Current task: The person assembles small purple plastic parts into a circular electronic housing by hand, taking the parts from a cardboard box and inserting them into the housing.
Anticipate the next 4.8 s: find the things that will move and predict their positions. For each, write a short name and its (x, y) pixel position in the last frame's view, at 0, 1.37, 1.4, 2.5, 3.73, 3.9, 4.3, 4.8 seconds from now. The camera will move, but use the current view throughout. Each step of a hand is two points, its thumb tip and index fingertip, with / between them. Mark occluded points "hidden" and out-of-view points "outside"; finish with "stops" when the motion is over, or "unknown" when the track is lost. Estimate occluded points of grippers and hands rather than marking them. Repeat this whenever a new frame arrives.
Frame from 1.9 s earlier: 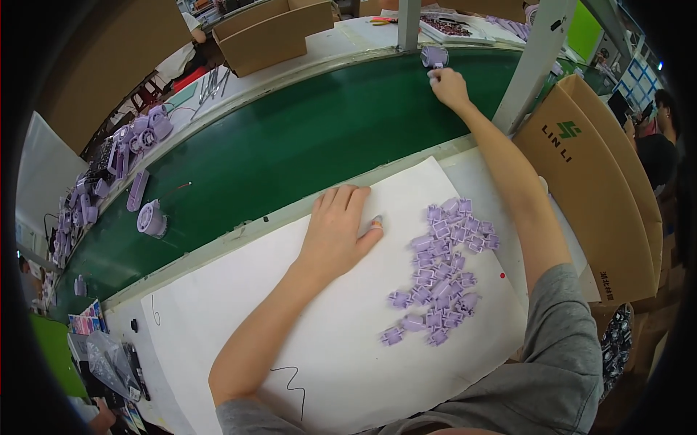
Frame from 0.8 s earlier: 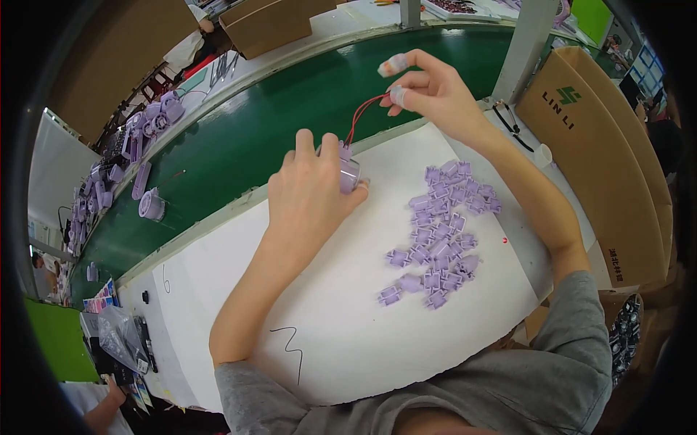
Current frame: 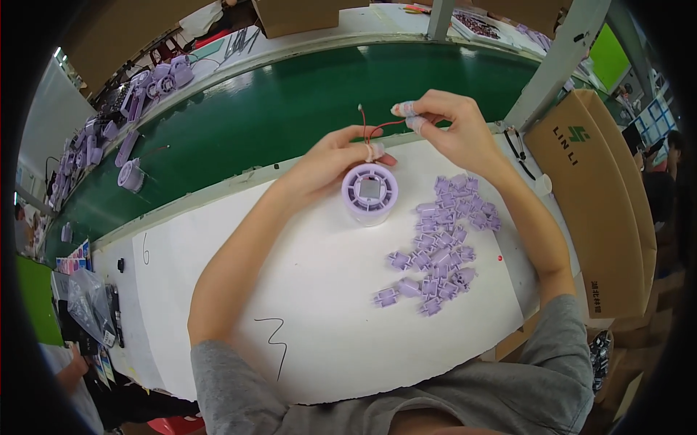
purple round fan housing with wires: (369, 194) (376, 199) (380, 199) (396, 210) (392, 210) (391, 209) (385, 208) (386, 197)
small purple plastic connector: hidden (424, 206) (427, 205) (377, 167) (377, 170) (375, 169) (373, 169) (376, 158)
left hand: (380, 147)/(384, 135) (352, 170)/(352, 164) (356, 172)/(355, 165) (361, 162)/(359, 157) (358, 178)/(373, 161) (358, 177)/(371, 167) (362, 177)/(377, 156) (360, 164)/(367, 149)
right hand: (418, 118)/(402, 109) (445, 203)/(427, 199) (445, 202)/(426, 200) (385, 176)/(378, 164) (385, 170)/(377, 141) (385, 172)/(376, 150) (384, 170)/(378, 148) (409, 156)/(386, 141)

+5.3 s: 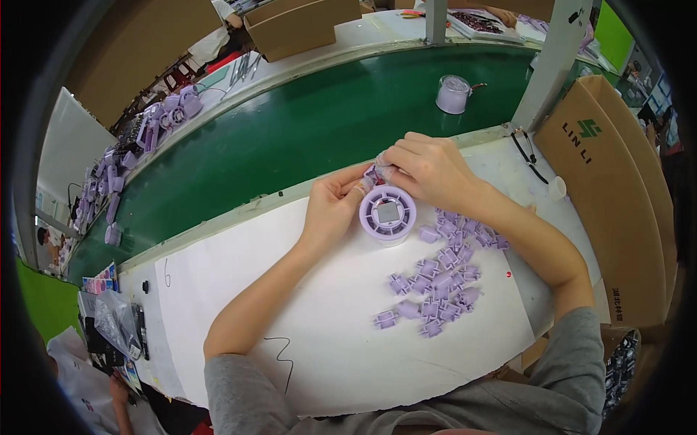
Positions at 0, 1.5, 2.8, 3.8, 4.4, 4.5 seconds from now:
purple round fan housing with wires: (388, 213) (375, 223) (392, 213) (395, 213) (385, 223) (389, 219)
small purple plastic connector: (372, 175) (371, 176) (380, 161) (408, 187) (411, 189) (415, 188)
left hand: (365, 183)/(375, 165) (366, 179)/(376, 171) (384, 239)/(378, 182) (383, 228)/(393, 203) (390, 224)/(395, 205) (390, 245)/(399, 202)
right hand: (389, 173)/(394, 163) (395, 163)/(373, 129) (392, 152)/(388, 143) (426, 196)/(402, 176) (432, 186)/(404, 176) (437, 184)/(413, 177)

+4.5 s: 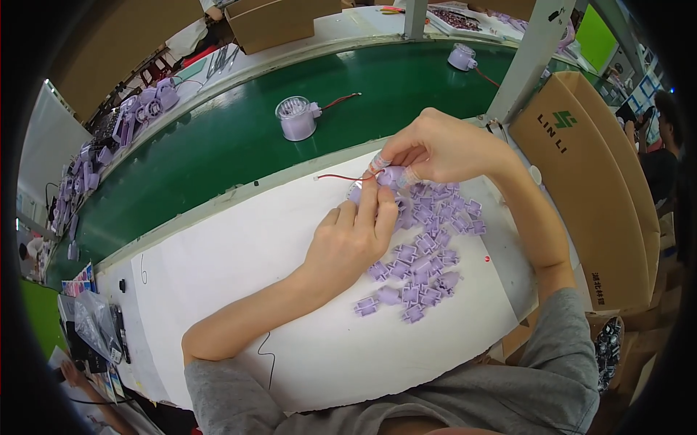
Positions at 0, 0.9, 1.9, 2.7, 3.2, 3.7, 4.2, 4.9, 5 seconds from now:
purple round fan housing with wires: (369, 202) (357, 202) (179, 171) (124, 215) stops
purple round fan housing with wires: (295, 117) (295, 117) (295, 117) (217, 141) (359, 197) (346, 189) (346, 189) (347, 190) (348, 194)
small purple plastic connector: (392, 176) (363, 159) hidden hidden hidden hidden hidden hidden hidden
small purple plastic connector: hidden hidden hidden (371, 190) (379, 148) (385, 114) (391, 101) (387, 106) (381, 105)
left hand: (368, 234)/(376, 189) (361, 220)/(356, 154) (182, 183)/(175, 149) (221, 146)/(201, 128) (366, 200)/(351, 174) (322, 147)/(348, 126) (341, 114)/(366, 106) (351, 136)/(355, 130) (351, 152)/(360, 145)
right hand: (414, 172)/(390, 165) (391, 149)/(356, 130) (401, 223)/(381, 208) (379, 196)/(360, 195) (382, 155)/(369, 139) (387, 109)/(379, 106) (395, 98)/(391, 86) (389, 105)/(383, 89) (385, 106)/(379, 91)

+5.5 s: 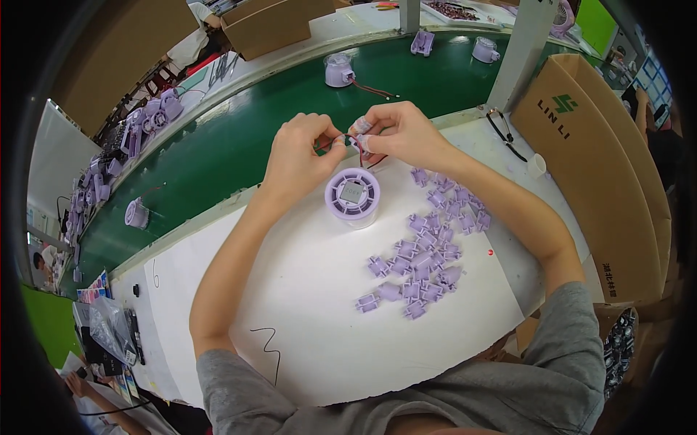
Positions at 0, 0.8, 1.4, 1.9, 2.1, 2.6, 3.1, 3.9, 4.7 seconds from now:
small purple plastic connector: (358, 141) (361, 142) (357, 149) (355, 147) (353, 146) (352, 152) stops
left hand: (337, 143)/(332, 138) (333, 141)/(332, 133) (335, 150)/(343, 141) (340, 145)/(337, 141) (336, 148)/(340, 139) (344, 164)/(358, 114) (335, 158)/(345, 152) (341, 155)/(345, 149) (352, 154)/(358, 152)
right hand: (364, 143)/(359, 137) (363, 146)/(360, 131) (362, 151)/(358, 134) (357, 149)/(356, 135) (358, 151)/(359, 136) (364, 153)/(360, 134) (360, 159)/(362, 140) (370, 146)/(365, 137) (368, 147)/(363, 139)

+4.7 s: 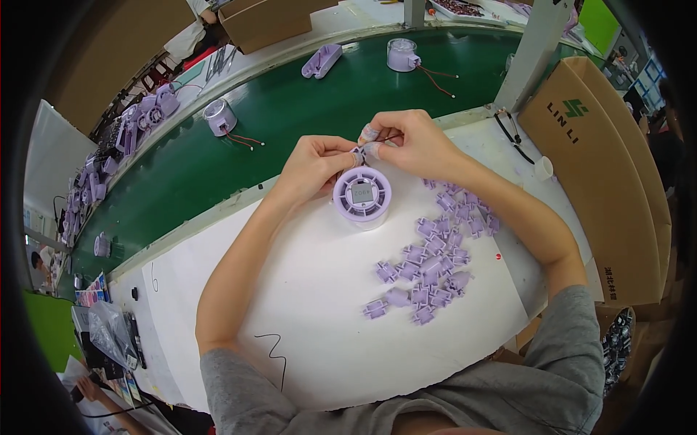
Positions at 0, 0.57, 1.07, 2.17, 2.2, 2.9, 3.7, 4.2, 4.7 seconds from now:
purple round fan housing with wires: (362, 197) (357, 197) (359, 197) (363, 204) (364, 204) (389, 194) (395, 202) (401, 203) (349, 231)
small purple plastic connector: (358, 154) (359, 155) (354, 151) (357, 159) (359, 156) (371, 153) (373, 164) (382, 161) (371, 188)
left hand: (357, 154)/(364, 153) (356, 160)/(364, 156) (348, 161)/(350, 144) (331, 154)/(331, 149) (333, 154)/(332, 149) (346, 150)/(350, 144) (356, 166)/(340, 137) (405, 236)/(376, 174) (338, 262)/(341, 204)
right hand: (375, 148)/(369, 139) (374, 146)/(368, 137) (369, 130)/(361, 128) (359, 156)/(351, 151) (360, 156)/(353, 152) (375, 157)/(372, 156) (380, 167)/(369, 155) (380, 165)/(372, 161) (387, 196)/(359, 180)

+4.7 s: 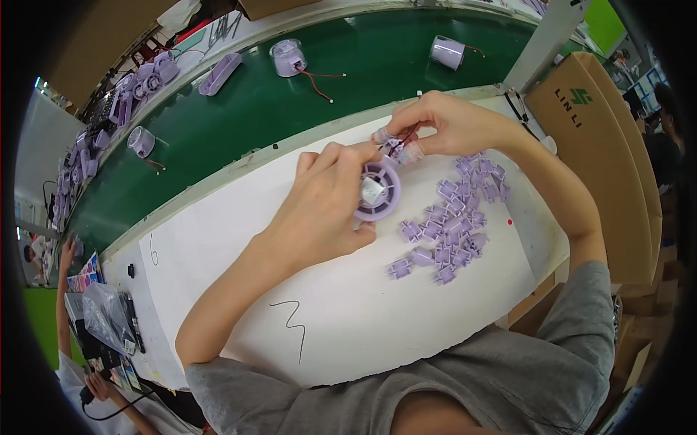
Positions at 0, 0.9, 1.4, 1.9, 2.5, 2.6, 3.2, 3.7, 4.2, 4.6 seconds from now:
purple round fan housing with wires: (375, 190) (356, 197) (352, 198) (352, 199) (363, 193) (362, 194) (341, 195) (334, 205) (342, 232) (198, 160)
purple round fan housing with wires: (141, 141) (141, 141) (141, 141) (141, 141) (115, 171) (112, 172) (188, 295) (204, 260) stops
small purple plastic connector: (395, 149) (380, 174) (368, 169) (359, 165) hidden hidden hidden hidden hidden hidden
left hand: (362, 222)/(373, 161) (359, 218)/(372, 194) (354, 217)/(363, 190) (347, 219)/(358, 173) (133, 179)/(124, 180) (126, 180)/(121, 184) (144, 269)/(147, 263) (346, 240)/(328, 169) (342, 242)/(339, 160) (211, 177)/(194, 131)
right hand: (412, 158)/(382, 141) (393, 173)/(374, 160) (385, 177)/(363, 147) (374, 177)/(356, 165) (364, 165)/(353, 150) (364, 166)/(355, 151) (353, 160)/(345, 155) (344, 169)/(339, 166) (361, 184)/(326, 135) (385, 99)/(368, 71)

